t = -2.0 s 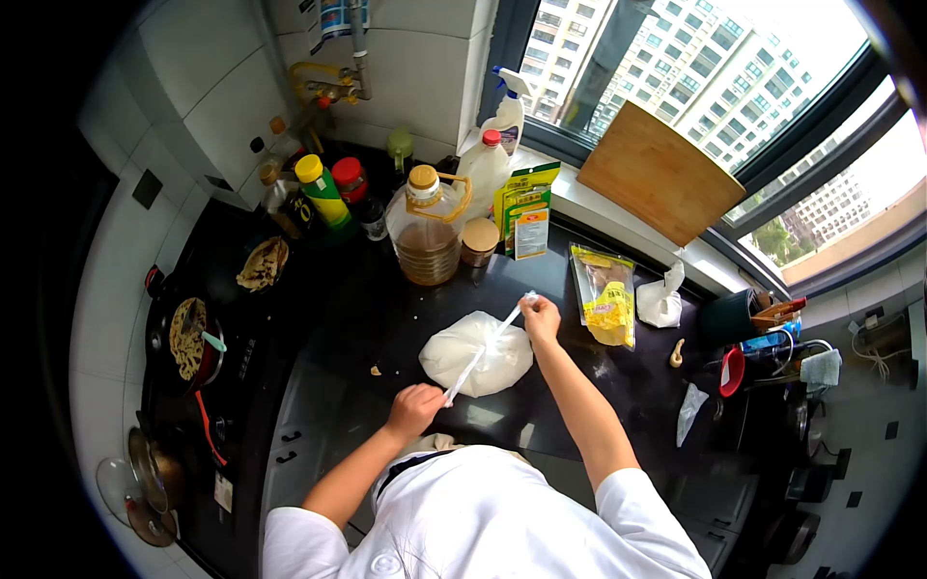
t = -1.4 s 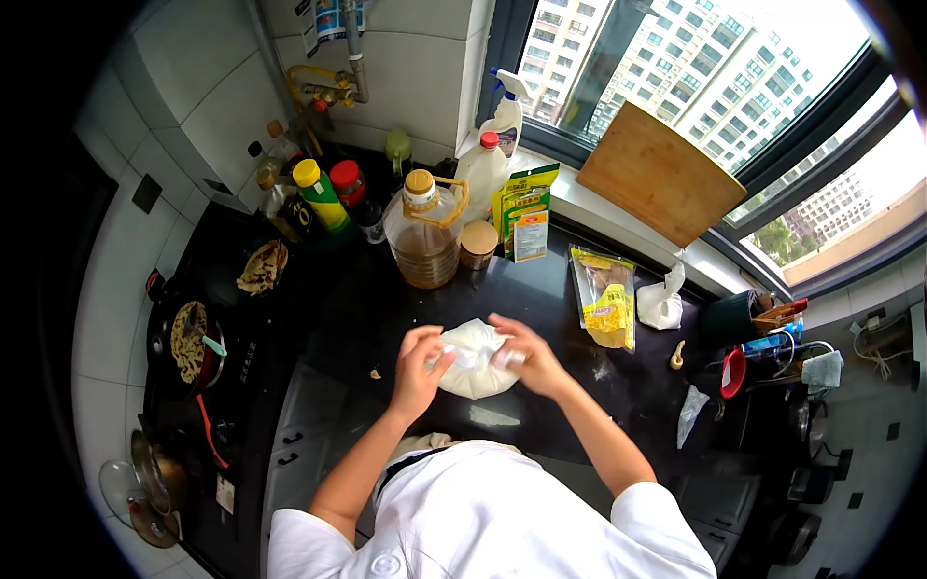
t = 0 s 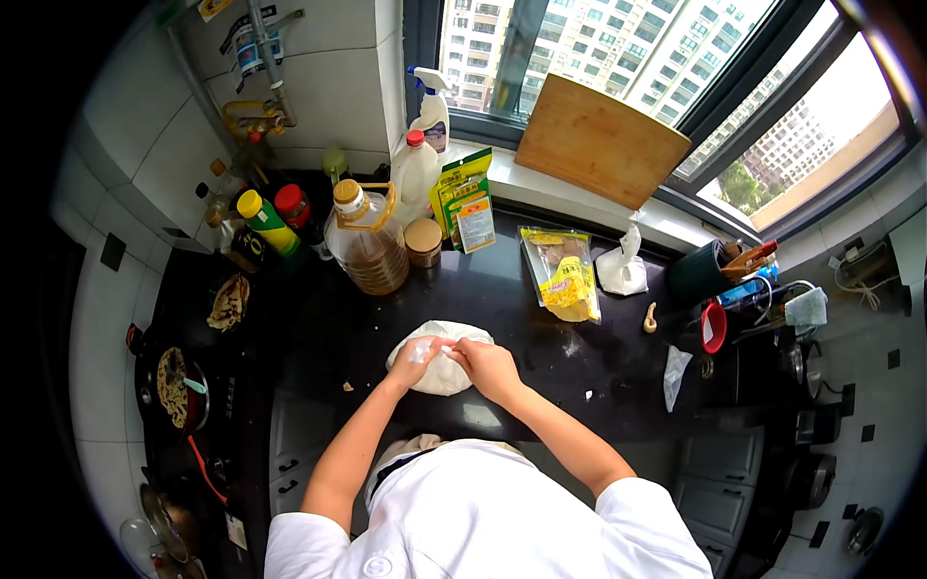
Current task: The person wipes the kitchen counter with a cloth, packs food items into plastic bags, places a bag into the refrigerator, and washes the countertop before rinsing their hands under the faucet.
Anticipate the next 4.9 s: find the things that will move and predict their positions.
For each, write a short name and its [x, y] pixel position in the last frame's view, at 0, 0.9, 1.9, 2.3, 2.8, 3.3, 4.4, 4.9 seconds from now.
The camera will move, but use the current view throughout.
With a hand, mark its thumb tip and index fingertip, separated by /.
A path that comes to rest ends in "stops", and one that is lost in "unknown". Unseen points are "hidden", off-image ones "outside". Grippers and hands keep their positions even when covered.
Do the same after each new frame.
large white plastic bag of flour: [440, 358] [432, 359] [425, 360] [423, 359] [432, 369] [429, 409] [401, 491] [375, 449]
grey cabinet door with black handle: hidden hidden hidden hidden hidden [349, 428] [339, 423] [314, 439]
left hand: [445, 343]/[453, 346] [435, 350]/[445, 343] [424, 360]/[432, 354] [426, 372]/[433, 363] [398, 409]/[383, 396] [388, 470]/[379, 461] [386, 462]/[377, 446] [345, 492]/[328, 476]
right hand: [450, 358]/[459, 346] [448, 346]/[452, 340] [445, 336]/[446, 332] [449, 338]/[450, 333] [459, 366]/[452, 355] [454, 395]/[453, 389] [419, 498]/[424, 494] [389, 442]/[392, 440]

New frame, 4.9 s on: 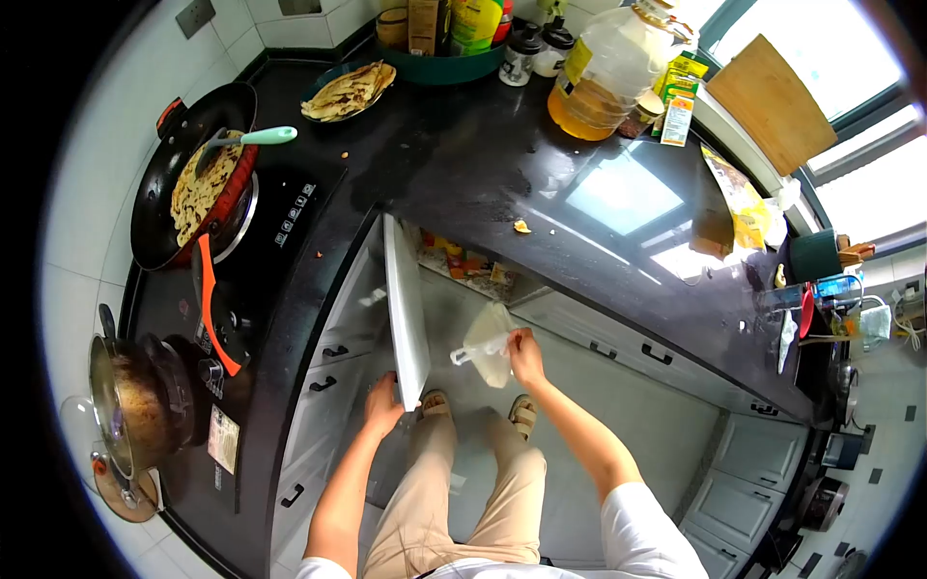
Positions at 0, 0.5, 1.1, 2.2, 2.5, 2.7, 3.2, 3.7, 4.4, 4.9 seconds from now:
large white plastic bag of flour: [490, 345] [482, 309] [495, 277] hidden hidden hidden hidden hidden hidden hidden
grey cabinet door with black handle: [406, 311] [382, 304] [396, 307] [531, 295] [636, 328] [636, 328] hidden hidden hidden hidden
small knotted white plastic bag: [776, 217] [776, 217] [776, 217] [776, 217] [776, 217] [776, 217] [776, 217] [776, 217] [777, 219] [826, 253]
left hand: [419, 404]/[396, 376] [370, 387]/[362, 386] [390, 386]/[377, 382] [572, 379]/[549, 358] [652, 410]/[639, 389] [694, 386]/[687, 367] [763, 310]/[757, 296] [754, 291]/[742, 275] [772, 324]/[762, 313] [772, 294]/[756, 282]
right hand: [511, 337]/[514, 336] [497, 293]/[498, 293] [486, 350]/[485, 337] [711, 429]/[715, 417] [760, 430]/[761, 417] [773, 411]/[774, 398] [802, 344]/[806, 333] [792, 298]/[796, 288] [769, 221]/[773, 209] [822, 259]/[823, 253]

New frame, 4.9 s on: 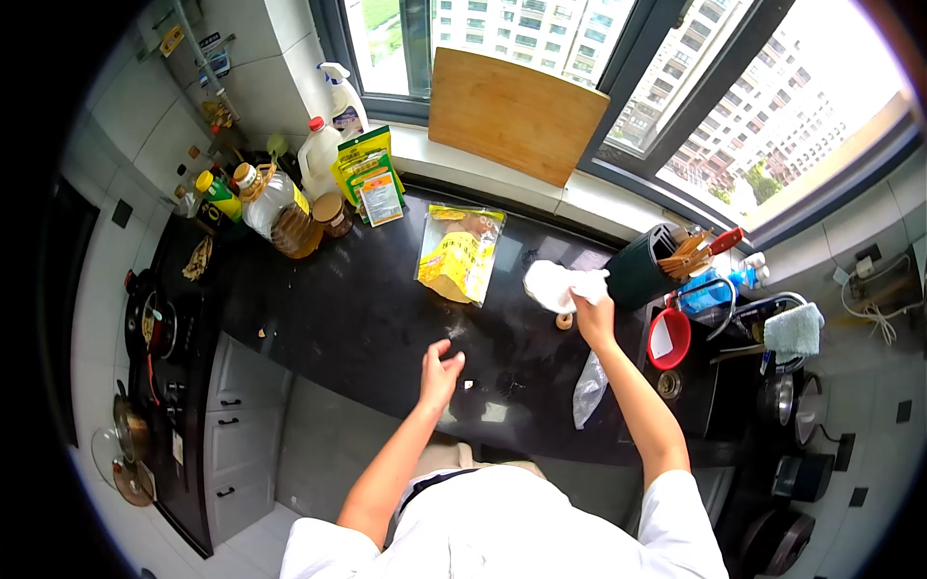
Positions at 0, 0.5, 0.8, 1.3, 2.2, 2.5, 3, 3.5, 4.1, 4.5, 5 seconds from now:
small knotted white plastic bag: [558, 285] [601, 428] [621, 507] outside outside outside outside outside outside outside outside
yellow and clear food pouch: [459, 255] [457, 249] [448, 252] [628, 489] outside outside outside outside outside stops
left hand: [461, 356]/[447, 343] [448, 280]/[442, 283] [457, 234]/[452, 235] [666, 551]/[668, 545] outside outside outside outside outside outside outside
right hand: [573, 290]/[578, 280] [610, 436]/[620, 429] [624, 519]/[635, 516] outside outside outside outside outside outside outside unknown

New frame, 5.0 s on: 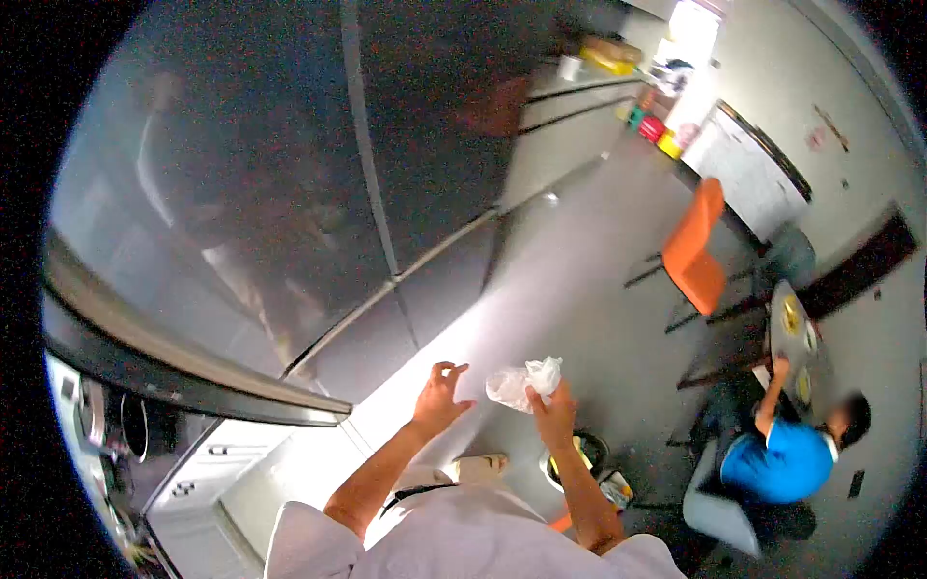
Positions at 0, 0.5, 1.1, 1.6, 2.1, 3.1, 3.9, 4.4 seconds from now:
small knotted white plastic bag: [519, 385] [222, 466] [156, 538] [145, 544] [172, 469] [511, 247] [534, 297] [543, 330]
dark glossy refrigerator door: [232, 188] [232, 188] [232, 188] [232, 188] [232, 188] [213, 218] [222, 200] [215, 276]
left hand: [471, 405]/[464, 366] [271, 477]/[245, 445] [184, 534]/[168, 532] [165, 555]/[158, 556] [204, 470]/[204, 462] [382, 297]/[381, 296] [370, 320]/[377, 315] [395, 447]/[322, 462]
right hand: [529, 390]/[544, 378] [263, 460]/[258, 446] [175, 521]/[173, 512] [160, 531]/[157, 521] [208, 458]/[215, 447] [518, 259]/[523, 250] [534, 295]/[538, 286] [528, 316]/[532, 305]

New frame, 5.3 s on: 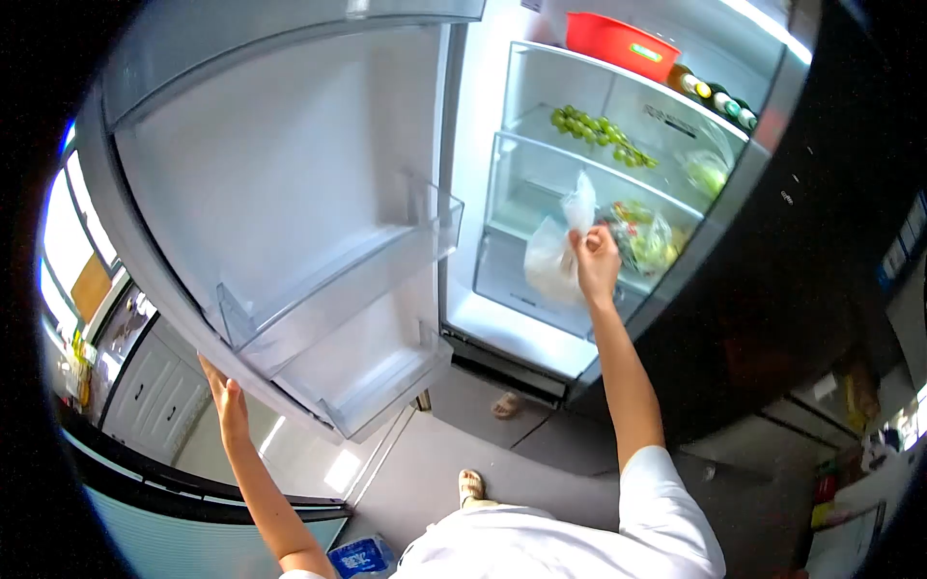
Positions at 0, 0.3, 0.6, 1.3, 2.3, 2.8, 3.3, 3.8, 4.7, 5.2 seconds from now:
small knotted white plastic bag: [558, 255] [548, 206] [542, 212] hidden hidden hidden hidden hidden hidden hidden
dark glossy refrigerator door: [290, 224] [285, 216] [304, 246] [454, 265] hidden hidden hidden hidden hidden hidden
left hand: [227, 383]/[204, 341] [218, 388]/[209, 353] [233, 386]/[210, 348] [325, 489]/[309, 458] [238, 341]/[231, 343] [146, 348]/[142, 352] [116, 356]/[113, 361] [108, 340]/[106, 342] [106, 338]/[106, 339] [110, 328]/[109, 328]
right hand: [572, 231]/[581, 235] [560, 215]/[571, 207] [520, 291]/[527, 267] [412, 512]/[408, 486] [275, 345]/[270, 340] [155, 313]/[153, 314] [123, 289]/[122, 290] [115, 298]/[116, 296] [126, 305]/[131, 302] [131, 291]/[133, 289]

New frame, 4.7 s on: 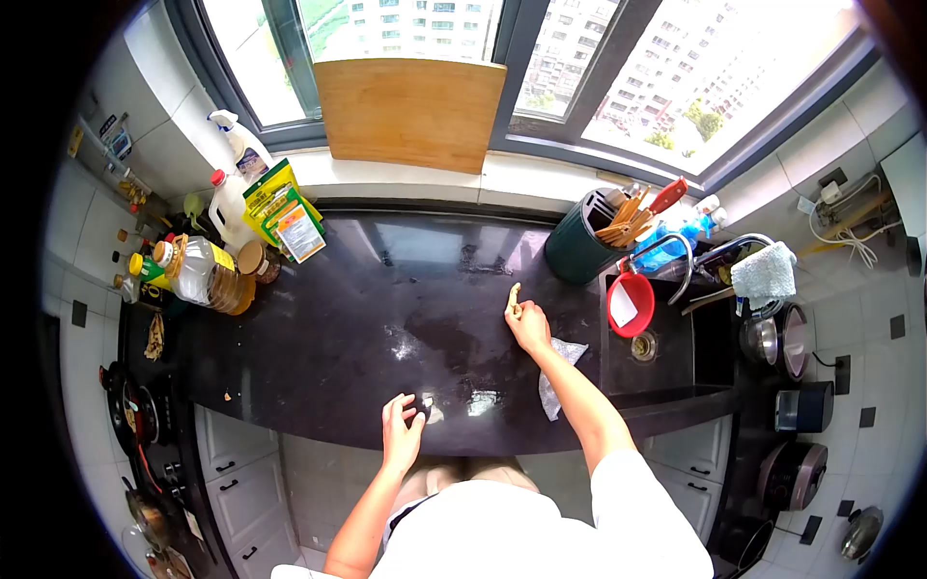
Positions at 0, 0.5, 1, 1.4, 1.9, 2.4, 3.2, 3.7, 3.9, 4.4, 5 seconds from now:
small curved piece of ginger: [513, 301] [539, 273] stops
thin grey-white wiping cloth: [558, 376] [558, 376] [558, 376] [558, 376] [572, 362] [610, 389] [696, 295] [700, 298] [700, 290] [700, 292] [698, 330]
left hand: [422, 417]/[412, 398] [454, 413]/[443, 393] [459, 427]/[447, 408] [475, 422]/[465, 401] [496, 428]/[492, 407] [497, 430]/[497, 409] [638, 415]/[630, 399] [662, 406]/[654, 390] [674, 402]/[667, 386] stops
right hand: [509, 310]/[521, 309] [537, 283]/[545, 278] [544, 284]/[556, 272] [551, 364]/[570, 333] [573, 369]/[570, 361] [617, 390]/[619, 379] [705, 282]/[710, 280] [715, 285]/[719, 280] [714, 275]/[719, 270] [714, 272]/[720, 266] [706, 329]/[704, 320]

